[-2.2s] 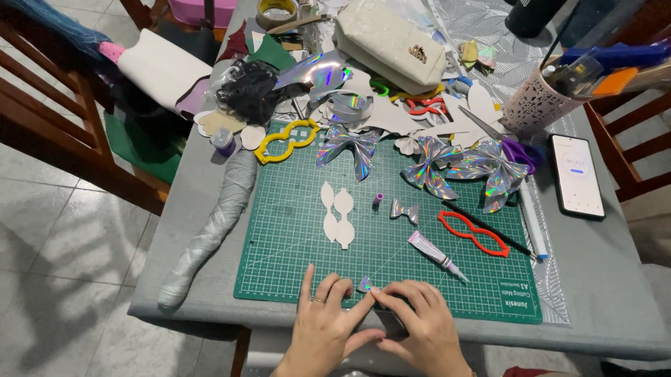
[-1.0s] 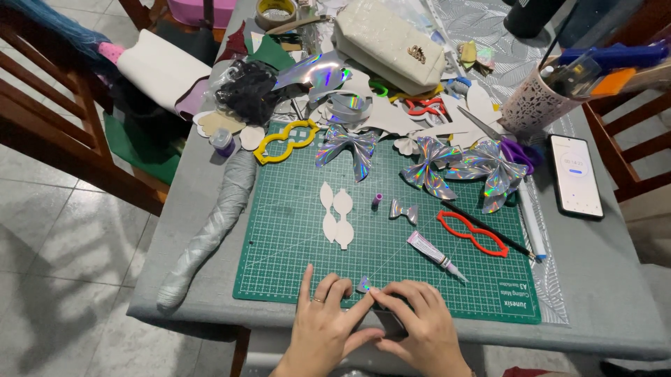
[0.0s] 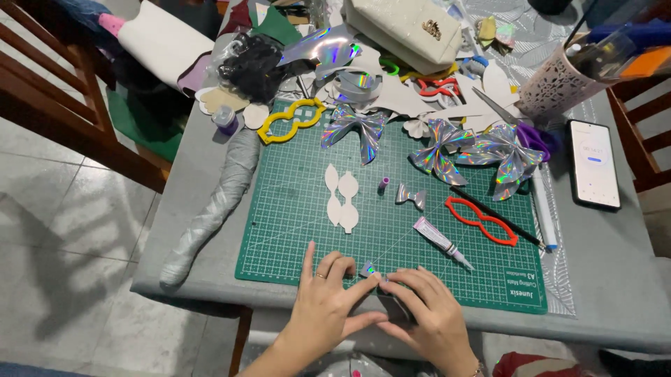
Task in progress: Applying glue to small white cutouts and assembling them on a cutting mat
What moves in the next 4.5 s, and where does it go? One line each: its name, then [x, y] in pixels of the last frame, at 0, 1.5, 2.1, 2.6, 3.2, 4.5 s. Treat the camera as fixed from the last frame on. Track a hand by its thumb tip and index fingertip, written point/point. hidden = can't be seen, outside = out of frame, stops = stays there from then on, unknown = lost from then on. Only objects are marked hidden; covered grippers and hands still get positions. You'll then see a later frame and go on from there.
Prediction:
left hand: [388, 316]/[377, 278] [366, 286]/[371, 267] [367, 287]/[372, 276] [367, 293]/[367, 271] stops
right hand: [376, 320]/[384, 283] [383, 299]/[389, 282] [383, 299]/[380, 281] [378, 319]/[382, 280] stops

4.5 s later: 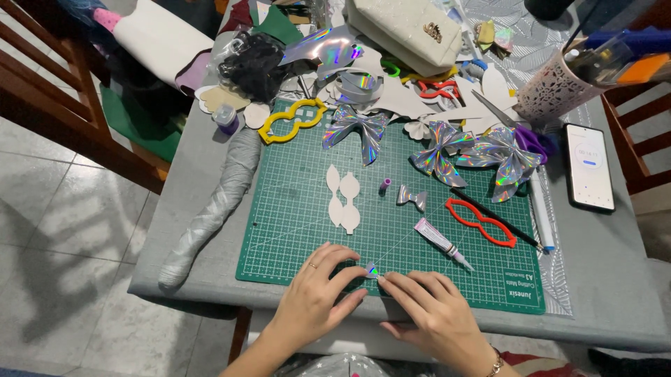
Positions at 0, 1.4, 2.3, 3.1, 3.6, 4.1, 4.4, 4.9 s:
small holographic silver bow: [411, 198] [411, 198] [411, 198] [411, 198] [411, 198] [417, 213] [420, 220] [406, 238]
purple and white glue tube: [440, 241] [440, 241] [440, 241] [440, 241] [438, 240] [474, 214] [516, 232] [466, 230]
left hand: [365, 289]/[365, 273] [365, 288]/[362, 273] [373, 304]/[375, 278] [370, 305]/[370, 271] [369, 281]/[375, 262] [409, 215]/[423, 198] [413, 224]/[415, 217] [414, 296]/[410, 246]
right hand: [380, 317]/[382, 280] [378, 319]/[382, 280] [374, 323]/[382, 281] [394, 297]/[400, 269] [433, 254]/[443, 229] [478, 225]/[477, 221] [528, 231]/[519, 229] [469, 231]/[465, 229]

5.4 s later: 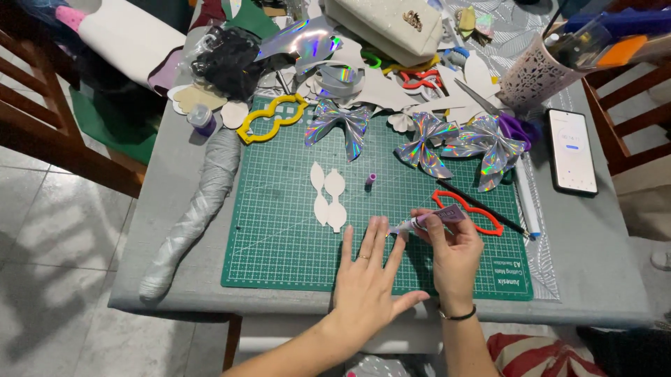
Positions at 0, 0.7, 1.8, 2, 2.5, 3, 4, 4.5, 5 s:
small holographic bow with folded loops: hidden hidden hidden hidden hidden hidden [376, 274] [381, 262] [390, 245]
small holographic silver bow: [391, 230] [389, 231] [390, 230] [389, 230] [389, 229] [392, 231] [385, 243] [385, 243] hidden
purple and white glue tube: [430, 220] [424, 220] [423, 222] [423, 223] [426, 224] [459, 236] [462, 242] stops
left hand: [427, 297]/[402, 232] [426, 298]/[403, 233] [427, 296]/[402, 234] [426, 296]/[402, 233] [427, 298]/[403, 236] [423, 299]/[402, 244] [378, 248]/[382, 227] [375, 268]/[379, 260] [386, 247]/[381, 248]
right hand: [431, 215]/[425, 218] [427, 216]/[420, 219] [424, 217]/[420, 220] [426, 218]/[422, 218] [429, 221]/[429, 221] [461, 227]/[461, 215] [391, 286]/[386, 275] [399, 275]/[392, 262] [399, 252]/[399, 243]

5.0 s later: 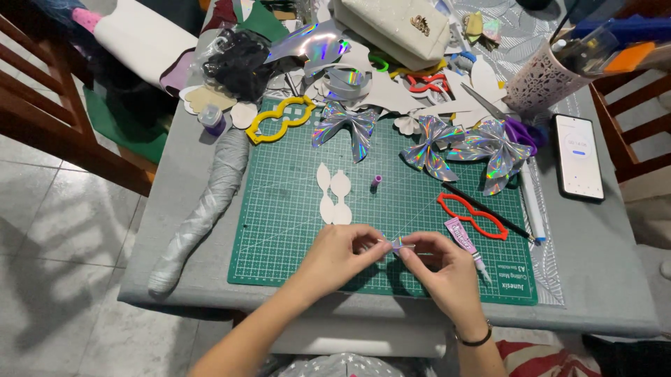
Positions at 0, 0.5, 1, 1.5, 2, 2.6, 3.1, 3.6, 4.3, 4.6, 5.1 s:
left hand: [390, 247]/[385, 248] [386, 238]/[372, 245] [387, 239]/[370, 244] [384, 238]/[369, 243] [382, 237]/[369, 242] [382, 236]/[369, 242] [383, 235]/[371, 243] [383, 237]/[370, 243] [382, 246]/[384, 239] stops

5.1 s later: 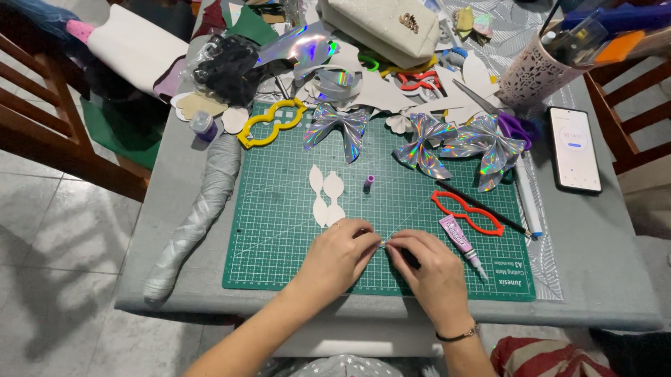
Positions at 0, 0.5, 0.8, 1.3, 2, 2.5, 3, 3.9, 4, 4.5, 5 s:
left hand: [378, 245]/[377, 241] [373, 249]/[376, 244] [372, 250]/[375, 244] [367, 252]/[378, 243] [371, 253]/[376, 245] [374, 259]/[382, 242] [371, 279]/[382, 243] stops
right hand: [389, 249]/[392, 244] [391, 249]/[392, 244] [404, 256]/[390, 244] [396, 259]/[390, 244] [397, 257]/[386, 242] [398, 259]/[386, 243] [399, 263]/[389, 246] [395, 261]/[390, 250] stops

